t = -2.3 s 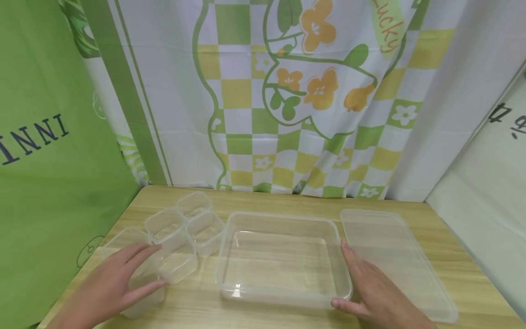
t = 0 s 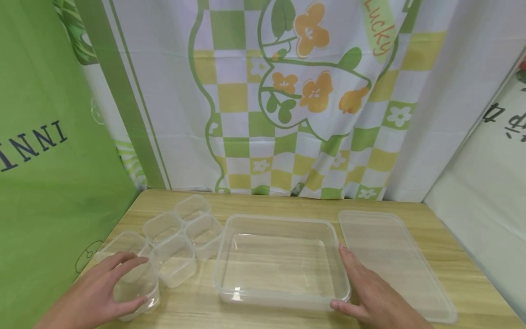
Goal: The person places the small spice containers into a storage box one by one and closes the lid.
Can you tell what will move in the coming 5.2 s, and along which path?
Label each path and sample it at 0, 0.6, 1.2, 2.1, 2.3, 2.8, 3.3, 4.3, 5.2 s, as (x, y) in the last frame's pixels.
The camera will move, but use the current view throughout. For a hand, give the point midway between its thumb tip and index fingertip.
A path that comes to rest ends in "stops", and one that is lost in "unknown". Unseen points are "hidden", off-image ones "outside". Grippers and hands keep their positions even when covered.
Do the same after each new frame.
small clear plastic container: (136, 292) (148, 294) (172, 279) (226, 255) (235, 254) (258, 253) (283, 265) (309, 270) (316, 276)
left hand: (154, 278) (168, 282) (193, 274) (240, 248) (249, 247) (273, 246) (297, 261) (323, 269) (327, 270)

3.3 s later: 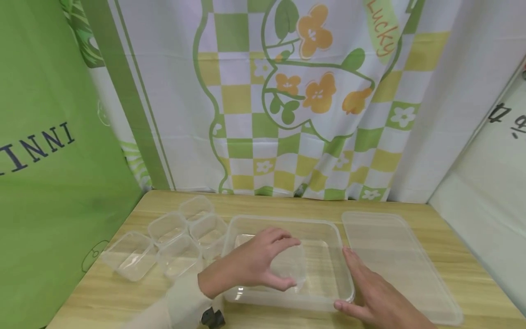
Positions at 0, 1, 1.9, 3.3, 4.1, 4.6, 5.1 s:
small clear plastic container: (287, 265) (312, 271) (319, 277) stops
left hand: (300, 262) (327, 270) (330, 271) (272, 242) (182, 226) (147, 235) (140, 245)

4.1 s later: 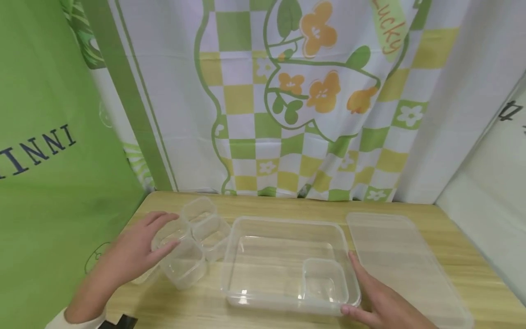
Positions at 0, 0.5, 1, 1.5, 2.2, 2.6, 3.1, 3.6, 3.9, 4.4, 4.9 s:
small clear plastic container: (140, 267) (140, 267) (138, 258) (138, 257) (137, 258) (135, 261) (134, 261) (129, 258) (142, 249) (181, 232) (219, 231)
left hand: (185, 228) (150, 237) (143, 247) (139, 258) (133, 265) (130, 267) (129, 268) (126, 265) (140, 259) (173, 246) (214, 242)

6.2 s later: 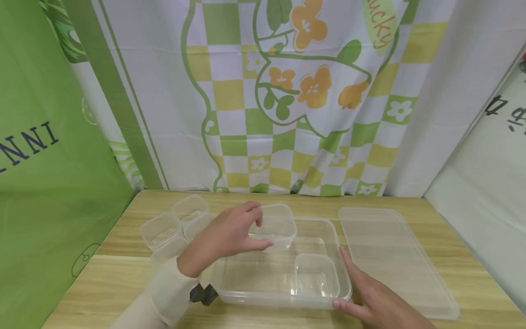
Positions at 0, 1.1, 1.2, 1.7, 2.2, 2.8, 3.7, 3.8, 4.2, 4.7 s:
small clear plastic container: (272, 227) (291, 230) (292, 231) (299, 234) (300, 236) (303, 238) (311, 238) stops
left hand: (268, 234) (286, 237) (287, 238) (293, 242) (294, 243) (296, 244) (301, 244) stops

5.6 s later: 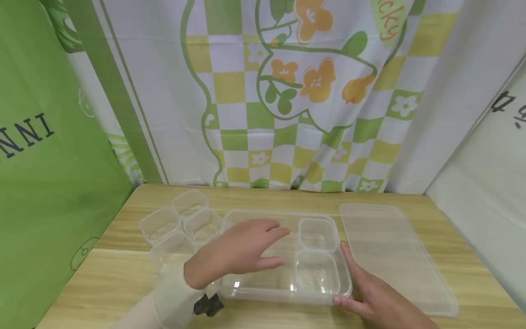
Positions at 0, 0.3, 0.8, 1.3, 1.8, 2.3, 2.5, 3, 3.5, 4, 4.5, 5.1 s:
small clear plastic container: (173, 252) (173, 252) (173, 252) (173, 252) (173, 252) (174, 259) (173, 260) (175, 258) (175, 258) (174, 263) (172, 266) (170, 252)
left hand: (289, 244) (249, 239) (203, 234) (184, 245) (181, 254) (175, 259) (174, 261) (174, 266) (171, 270) (169, 272) (166, 275) (160, 264)

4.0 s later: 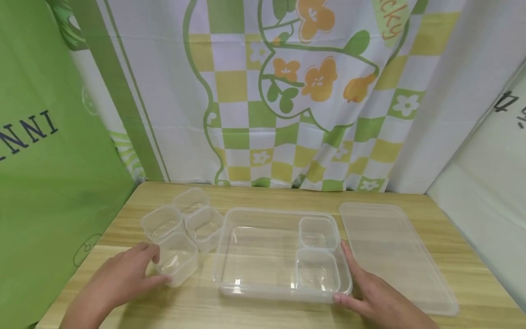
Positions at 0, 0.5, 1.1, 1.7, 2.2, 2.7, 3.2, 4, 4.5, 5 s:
small clear plastic container: (176, 259) (174, 261) (172, 246) (195, 225) (217, 227) (237, 229) (249, 230) (260, 244) (262, 248) (268, 252)
left hand: (171, 269) (167, 272) (161, 261) (183, 243) (208, 238) (225, 239) (238, 243) (248, 253) (251, 259) (255, 263)

